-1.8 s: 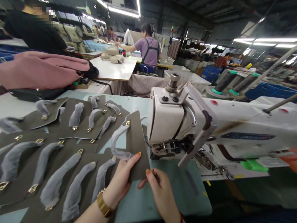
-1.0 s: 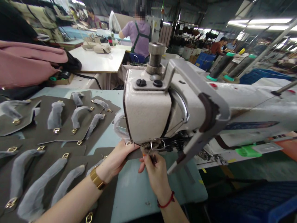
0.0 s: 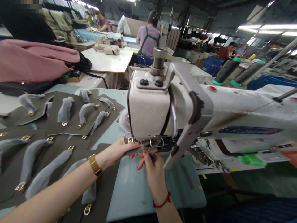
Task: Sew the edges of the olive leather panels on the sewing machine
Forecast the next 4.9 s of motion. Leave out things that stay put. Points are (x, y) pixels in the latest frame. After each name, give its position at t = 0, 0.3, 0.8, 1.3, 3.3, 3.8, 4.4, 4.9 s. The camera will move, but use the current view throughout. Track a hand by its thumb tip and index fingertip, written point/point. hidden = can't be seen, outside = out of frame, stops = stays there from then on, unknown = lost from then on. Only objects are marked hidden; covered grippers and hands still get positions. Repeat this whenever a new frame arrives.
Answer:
olive leather panel with wrapped handle: (129, 131) (129, 129) (126, 126) (118, 142) (108, 172) (114, 156) (116, 159) (106, 163)
olive leather panel with wrapped handle: (128, 125) (128, 125) (128, 125) (128, 125) (45, 170) (119, 55) hidden hidden
small dark thread snips: (152, 158) (147, 170) (147, 174) (148, 174) (133, 151) (135, 169) (152, 169) (153, 169)
right hand: (145, 150)/(139, 160) (141, 165)/(136, 177) (140, 172)/(137, 181) (141, 170)/(139, 181) (133, 153)/(135, 149) (129, 172)/(134, 162) (144, 163)/(141, 168) (146, 162)/(145, 174)

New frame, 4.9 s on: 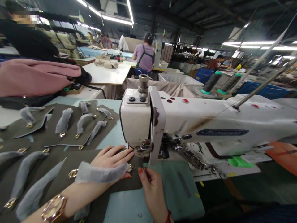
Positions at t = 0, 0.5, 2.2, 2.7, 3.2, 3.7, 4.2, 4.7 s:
olive leather panel with wrapped handle: (102, 172) (107, 162) (107, 161) (110, 153) (111, 150) (111, 158) stops
small dark thread snips: (148, 175) (147, 171) (147, 174) (147, 164) (148, 162) (147, 161) (152, 184) (154, 191)
left hand: (129, 172)/(132, 155) (130, 161)/(130, 154) (133, 160)/(129, 157) (132, 148)/(132, 149) unknown
right hand: (141, 169)/(140, 182) (139, 167)/(140, 179) (139, 168)/(141, 184) (141, 159)/(142, 174) (140, 156)/(136, 168) (140, 155)/(137, 169) (145, 178)/(142, 190) (148, 185)/(146, 196)

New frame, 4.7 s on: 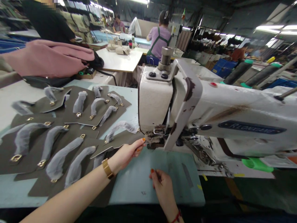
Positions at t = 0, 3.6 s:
olive leather panel with wrapped handle: (120, 139) (137, 184)
left hand: (144, 139)/(140, 150) (143, 156)/(148, 156)
right hand: (152, 169)/(150, 179) (146, 170)/(143, 176)

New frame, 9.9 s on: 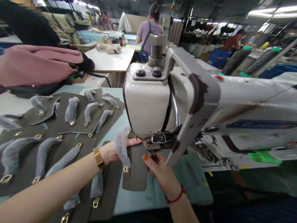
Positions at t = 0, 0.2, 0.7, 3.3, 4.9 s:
olive leather panel with wrapped handle: (133, 155) (135, 156) (135, 155) (143, 158) (137, 153)
small dark thread snips: (154, 157) (155, 158) (156, 160) hidden (159, 166)
right hand: (144, 156)/(149, 166) (144, 158)/(149, 167) (146, 158)/(150, 168) (163, 153)/(168, 162) (148, 161)/(147, 179)

